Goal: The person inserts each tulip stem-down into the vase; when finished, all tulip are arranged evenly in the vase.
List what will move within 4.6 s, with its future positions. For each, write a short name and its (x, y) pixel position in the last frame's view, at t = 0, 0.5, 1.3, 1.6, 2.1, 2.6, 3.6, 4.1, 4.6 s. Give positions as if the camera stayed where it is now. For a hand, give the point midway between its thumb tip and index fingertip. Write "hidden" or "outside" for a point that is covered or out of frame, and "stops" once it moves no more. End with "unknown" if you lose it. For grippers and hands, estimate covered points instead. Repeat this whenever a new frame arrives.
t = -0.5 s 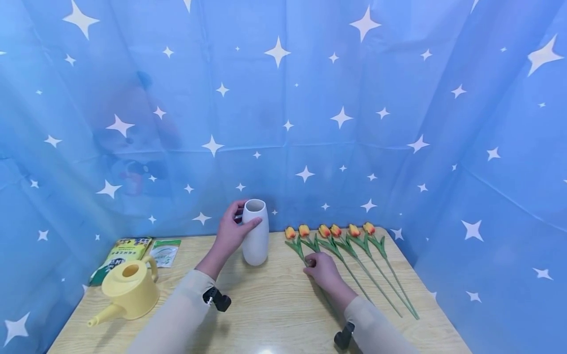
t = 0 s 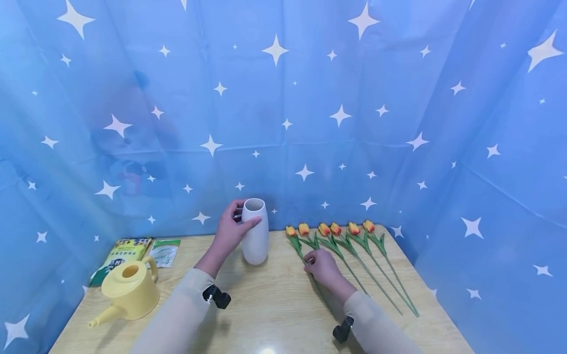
yellow-orange tulip: (303, 259) (304, 258) (305, 237) (313, 230) (325, 214) (339, 193) (310, 174) (287, 179) (269, 184)
right hand: (311, 264) (312, 264) (308, 247) (315, 236) (326, 219) (337, 194) (307, 177) (285, 183) (270, 191)

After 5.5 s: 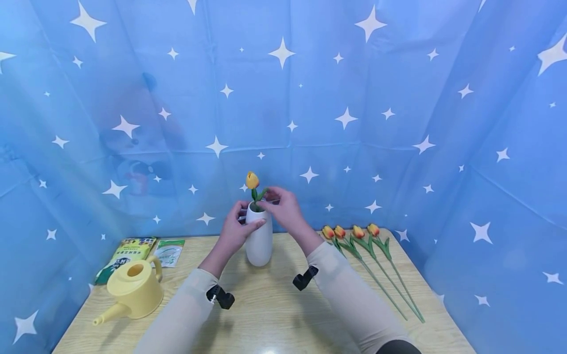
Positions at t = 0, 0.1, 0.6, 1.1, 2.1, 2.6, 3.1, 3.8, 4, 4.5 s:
right hand: (266, 197) (267, 197) (272, 200) (294, 214) (329, 245) (335, 258) (335, 262) stops

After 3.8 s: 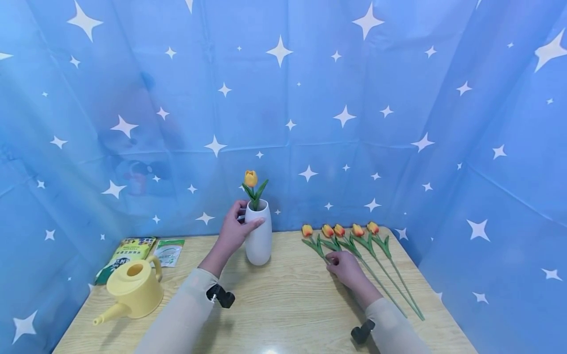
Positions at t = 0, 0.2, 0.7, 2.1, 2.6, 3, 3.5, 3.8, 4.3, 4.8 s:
yellow-orange tulip: (324, 257) (322, 256) (320, 257) (332, 234) (338, 219) (347, 202) (338, 183) (329, 175) (306, 169) (287, 173)
right hand: (333, 262) (333, 263) (332, 263) (327, 242) (335, 222) (341, 203) (331, 185) (322, 179) (302, 176) (285, 182)

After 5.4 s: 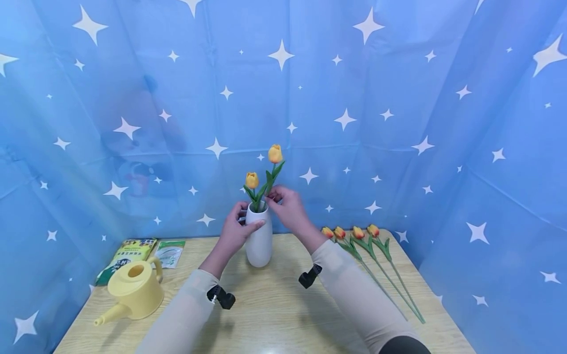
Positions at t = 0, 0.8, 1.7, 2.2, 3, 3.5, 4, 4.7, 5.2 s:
yellow-orange tulip: (268, 189) (264, 203) stops
right hand: (272, 199) (272, 201) (310, 219) (339, 240) (354, 259) (353, 266) (353, 267) (349, 262) (342, 254)

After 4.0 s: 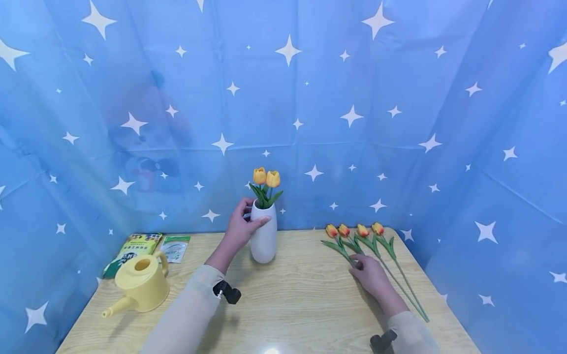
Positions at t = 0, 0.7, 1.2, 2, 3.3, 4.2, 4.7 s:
yellow-orange tulip: (349, 258) (344, 254) (340, 245) (348, 228) (339, 184) (284, 183) (262, 189)
right hand: (357, 265) (353, 260) (347, 252) (343, 232) (328, 187) (281, 191) (266, 198)

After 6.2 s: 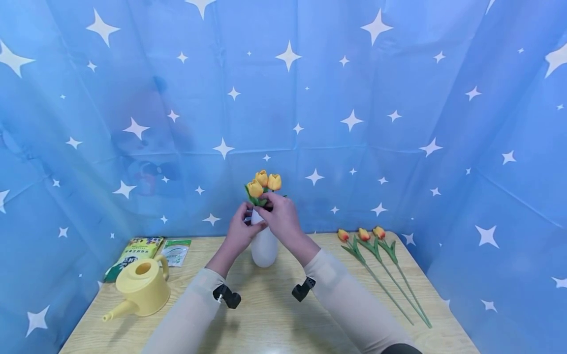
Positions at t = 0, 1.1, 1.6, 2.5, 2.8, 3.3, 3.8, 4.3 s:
yellow-orange tulip: (363, 262) (363, 262) (363, 262) (363, 262) (363, 262) (363, 262) (358, 259) (352, 250)
right hand: (263, 204) (307, 226) (346, 246) (376, 263) (373, 264) (373, 266) (369, 265) (360, 258)

